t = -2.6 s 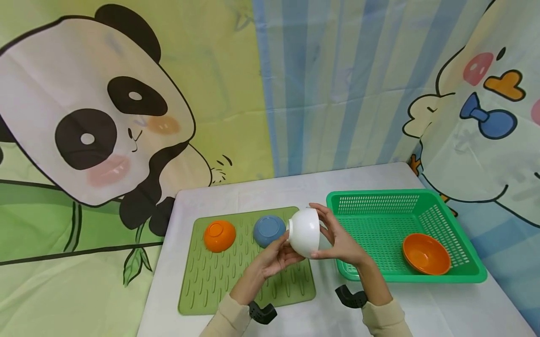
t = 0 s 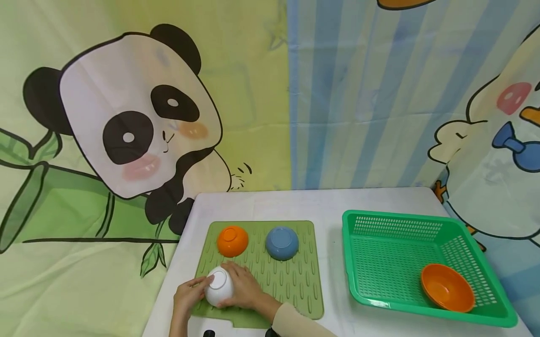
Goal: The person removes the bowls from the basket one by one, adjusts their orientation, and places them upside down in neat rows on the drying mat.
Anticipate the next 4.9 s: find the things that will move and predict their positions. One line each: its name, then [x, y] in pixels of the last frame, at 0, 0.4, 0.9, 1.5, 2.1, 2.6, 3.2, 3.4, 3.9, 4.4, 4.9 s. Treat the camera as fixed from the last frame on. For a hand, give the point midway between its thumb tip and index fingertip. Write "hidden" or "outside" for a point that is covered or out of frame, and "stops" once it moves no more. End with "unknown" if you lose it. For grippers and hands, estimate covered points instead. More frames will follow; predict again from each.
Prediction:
orange bowl: [447, 288] [447, 288] [447, 288] [447, 288] [447, 288] [447, 288] [447, 288] [447, 288] [437, 279] [437, 279] [428, 262]
left hand: [205, 280] [207, 279] [208, 281] [207, 279] [209, 267] [270, 245] [316, 253] [313, 257] [309, 260] unknown
right hand: [216, 286] [218, 285] [219, 286] [222, 284] [244, 247] [295, 216] [417, 239] [438, 258] [434, 272] [433, 274] [422, 255]

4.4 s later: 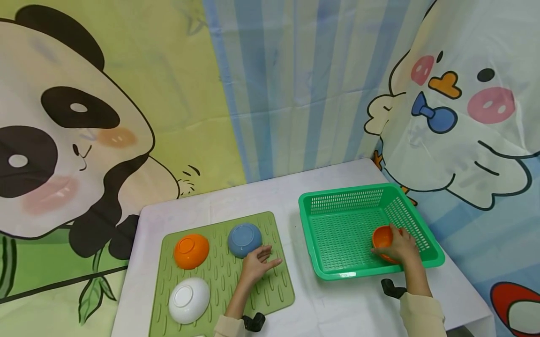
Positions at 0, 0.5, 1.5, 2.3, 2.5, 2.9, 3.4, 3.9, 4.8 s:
orange bowl: [386, 242] [377, 230] [272, 228] [264, 235] [264, 235] [261, 238] [253, 251] [247, 265] [250, 283]
right hand: [382, 238] [372, 224] [277, 225] [270, 233] [269, 234] [265, 237] [254, 251] [249, 266] [253, 283]

